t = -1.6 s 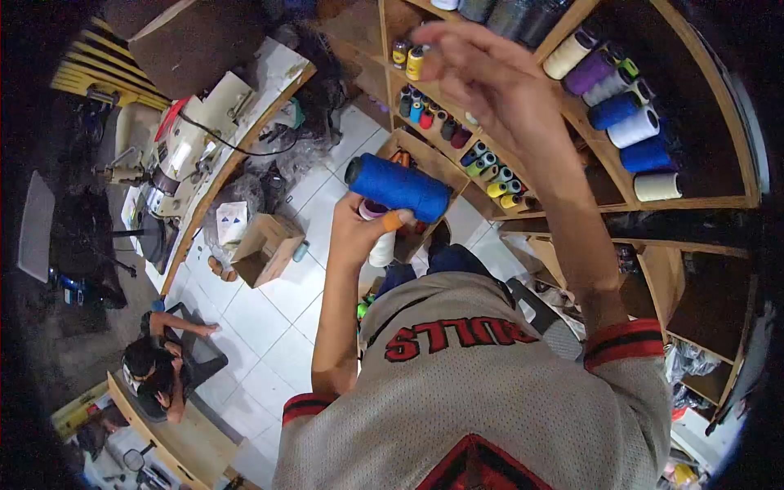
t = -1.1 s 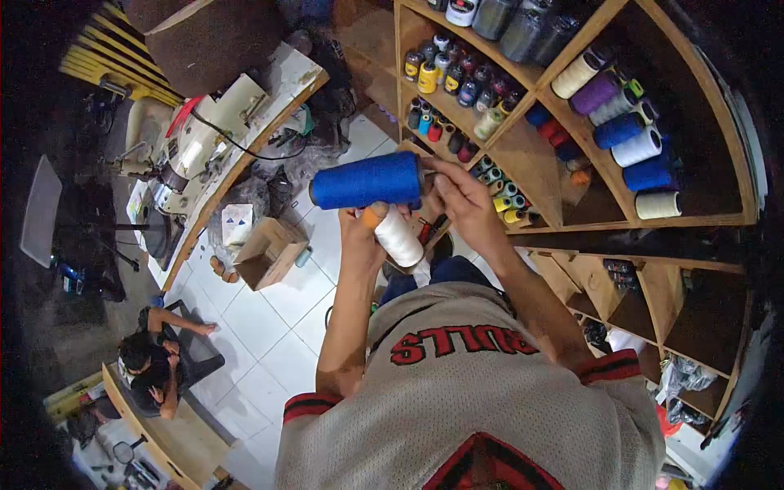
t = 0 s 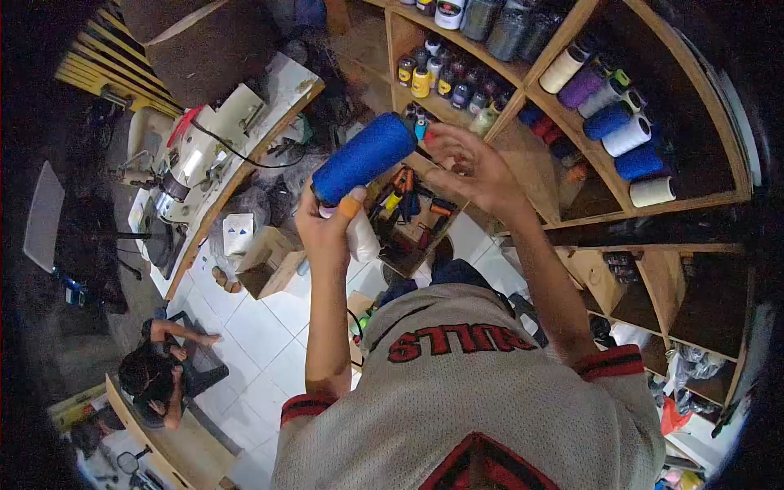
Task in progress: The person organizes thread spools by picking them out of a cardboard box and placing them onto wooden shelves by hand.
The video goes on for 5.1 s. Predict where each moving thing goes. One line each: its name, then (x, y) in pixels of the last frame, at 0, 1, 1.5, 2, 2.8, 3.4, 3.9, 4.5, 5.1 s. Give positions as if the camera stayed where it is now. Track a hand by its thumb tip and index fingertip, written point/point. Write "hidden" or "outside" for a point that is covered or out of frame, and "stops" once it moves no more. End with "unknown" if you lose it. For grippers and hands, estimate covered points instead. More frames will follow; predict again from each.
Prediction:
royal blue thread spool: (364, 158) (411, 191) (451, 218) (492, 206) (514, 144) (522, 118) stops
white thread spool: (360, 236) (365, 249) (389, 215) (426, 221) (409, 240) (435, 173) (378, 168) (374, 209) (336, 154)
left hand: (357, 190)/(336, 174) (403, 212)/(386, 176) (421, 243)/(429, 198) (461, 215)/(465, 187) (390, 205)/(399, 209) (404, 150)/(408, 146) (355, 189)/(349, 159) (339, 225)/(340, 187) (323, 187)/(302, 154)
right hand: (434, 166)/(434, 136) (429, 167)/(428, 158) (455, 201)/(435, 211) (504, 216)/(480, 205) (516, 110)/(526, 106) (453, 189)/(446, 164) (453, 143)/(442, 145) (388, 118)/(390, 109) (385, 207)/(378, 196)

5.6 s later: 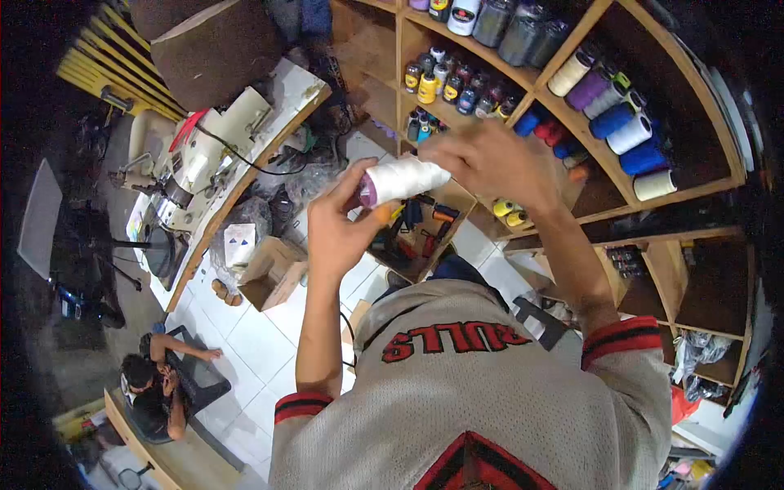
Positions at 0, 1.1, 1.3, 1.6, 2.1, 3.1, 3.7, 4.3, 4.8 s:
white thread spool: (405, 179) (488, 188) (536, 158) (539, 134) stops
large navy thread spool: hidden hidden hidden hidden hidden hidden (419, 215) (435, 199) (446, 175)
royal blue thread spool: hidden hidden hidden hidden hidden hidden (420, 227) (420, 203) (427, 184)
wrapped dark spool with yellow label: hidden hidden hidden hidden hidden hidden (397, 226) (404, 199) (404, 178)
left hand: (394, 206)/(374, 163) (473, 210)/(457, 177) (490, 224)/(462, 184) (454, 235)/(420, 209) (433, 240)/(415, 226) (381, 240)/(375, 235) (404, 230)/(398, 229) (410, 210)/(402, 205) (422, 198)/(416, 184)
right hand: (435, 163)/(428, 160) (517, 184)/(514, 180) (547, 157)/(554, 150) (546, 145)/(551, 138) (537, 160)/(543, 157) (406, 217)/(409, 209) (413, 220)/(416, 225) (430, 207)/(424, 202) (441, 195)/(431, 181)

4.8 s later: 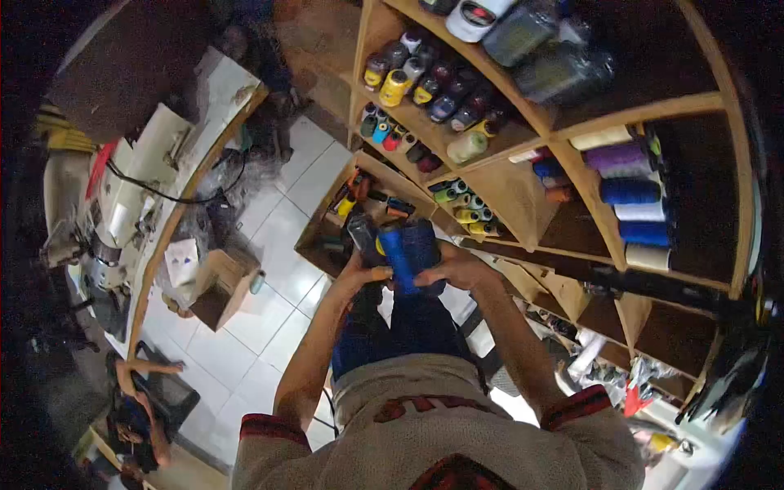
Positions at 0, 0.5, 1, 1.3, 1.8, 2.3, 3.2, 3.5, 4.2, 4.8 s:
large navy thread spool: (423, 251) (465, 281) (527, 200) (532, 169) (529, 175) (531, 208) (536, 214) stops
royal blue thread spool: (397, 260) (424, 289) (401, 293) (386, 309) (390, 302) (401, 295) (468, 288) (538, 181) (539, 171) (539, 171)
wrapped dark spool with yellow label: (365, 238) (406, 232) (367, 250) (343, 277) (349, 269) (358, 256) (402, 257) (374, 274) (394, 272) (438, 170)
black thread spool: (365, 306) (397, 337) (389, 354) (391, 367) (396, 361) (395, 358) (411, 337) (393, 344) (402, 347) (384, 344)
left hand: (390, 273)/(379, 240) (420, 309)/(425, 246) (393, 325)/(387, 274) (385, 337)/(371, 295) (389, 323)/(375, 282) (393, 321)/(384, 267) (418, 282)/(396, 250) (392, 293)/(378, 267) (419, 299)/(393, 268) (396, 293)/(369, 258)
right hand: (418, 285)/(401, 250) (464, 333)/(452, 275) (529, 209)/(531, 208) (540, 160)/(544, 158) (537, 159)/(544, 157) (531, 207)/(538, 201) (477, 270)/(466, 245) (542, 182)/(549, 167) (531, 188)/(533, 163) (447, 178)/(454, 149)

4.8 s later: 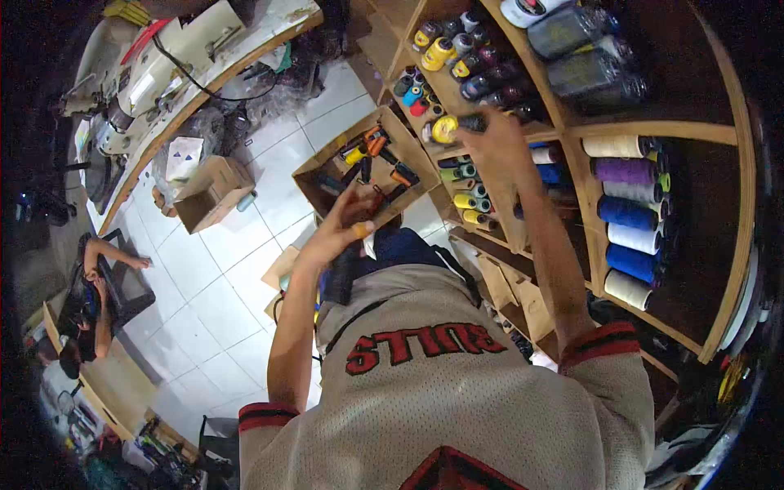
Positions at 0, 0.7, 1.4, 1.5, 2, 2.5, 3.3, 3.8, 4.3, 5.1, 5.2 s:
large navy thread spool: (519, 211) (519, 211) (519, 211) (519, 211) (519, 211) (519, 211) (499, 207) (402, 194) (388, 179) (410, 154) (425, 151)
wrapped dark spool with yellow label: (451, 127) (468, 107) hidden hidden hidden hidden hidden hidden hidden hidden hidden
black thread spool: (342, 272) (313, 268) (502, 197) (537, 193) (553, 191) (553, 190) hidden hidden hidden hidden hidden
left hand: (371, 224)/(358, 186) (318, 207)/(306, 187) (434, 177)/(417, 155) (422, 187)/(404, 169) (383, 220)/(365, 201) (383, 220)/(365, 198) (457, 245)/(472, 175) (367, 241)/(345, 158) (350, 226)/(323, 155) (366, 199)/(338, 132) (380, 197)/(350, 128)
right hand: (456, 135)/(472, 115) (459, 110)/(479, 98) (505, 201)/(496, 198) (532, 203)/(532, 197) (551, 187)/(553, 185) (548, 193)/(550, 189) (563, 201)/(530, 191) (436, 212)/(440, 190) (555, 187)/(543, 156) (455, 239)/(459, 183) (421, 210)/(419, 170)

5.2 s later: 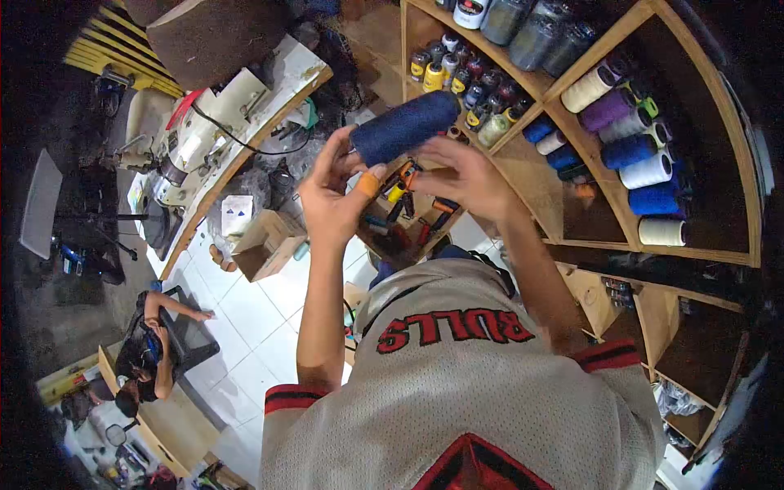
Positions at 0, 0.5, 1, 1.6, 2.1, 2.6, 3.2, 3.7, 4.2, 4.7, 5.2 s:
large navy thread spool: (404, 127) (362, 119) (362, 119) (442, 196) (429, 164) (370, 118) (391, 148) (418, 156) (371, 123) (393, 131) (506, 196)
left hand: (382, 168)/(351, 126) (347, 162)/(318, 138) (350, 156)/(321, 136) (404, 223)/(384, 164) (398, 197)/(385, 152) (360, 163)/(339, 142) (387, 182)/(359, 145) (396, 192)/(378, 152) (377, 167)/(352, 144) (396, 179)/(355, 151) (462, 226)/(465, 180)
right hand: (420, 178)/(415, 152) (451, 213)/(440, 212) (532, 172)/(510, 170) (452, 26)/(440, 29) (424, 95)/(416, 95) (447, 123)/(429, 123) (397, 118)/(394, 118) (400, 123)/(395, 132) (414, 123)/(404, 120) (402, 126)/(391, 115) (520, 187)/(521, 184)

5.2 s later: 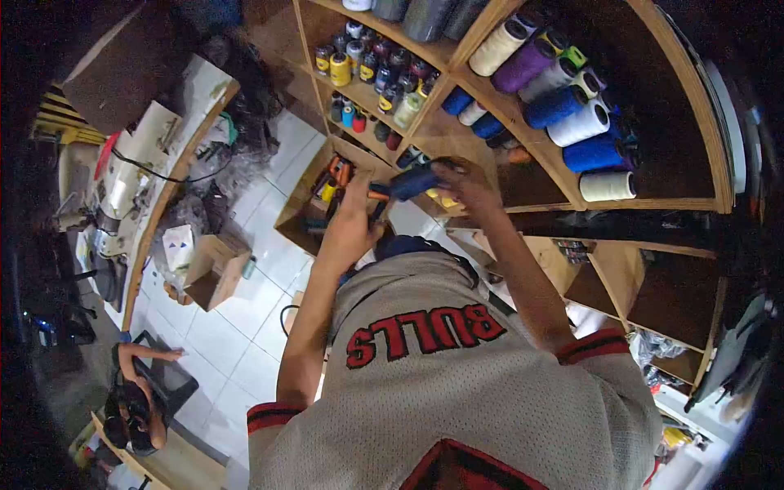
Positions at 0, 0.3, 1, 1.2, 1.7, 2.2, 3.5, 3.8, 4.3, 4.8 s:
large navy thread spool: (416, 181) (506, 155) (499, 138) (499, 138) hidden hidden hidden hidden hidden hidden
orange thread spool: (378, 196) (378, 196) (378, 196) (378, 196) (378, 196) (378, 196) (374, 211) (359, 216) (357, 203) (389, 183)
slim navy thread spool: hidden hidden hidden hidden (369, 185) hidden (369, 181) (364, 185) (364, 177) (401, 148)
left hand: (378, 222)/(370, 173) (378, 231)/(361, 189) (357, 247)/(341, 214) (349, 257)/(338, 238) (336, 211)/(334, 212) (349, 220)/(345, 223) (360, 206)/(364, 211) (347, 213)/(354, 214) (348, 210)/(349, 205) (344, 178)/(339, 163)
right hand: (436, 167)/(437, 162) (507, 155)/(524, 150) (507, 151)/(521, 156) (457, 180)/(464, 180) (371, 189)/(372, 179) (375, 199)/(372, 179) (365, 189)/(374, 184) (360, 191)/(369, 187) (360, 188)/(371, 174) (392, 164)/(403, 156)

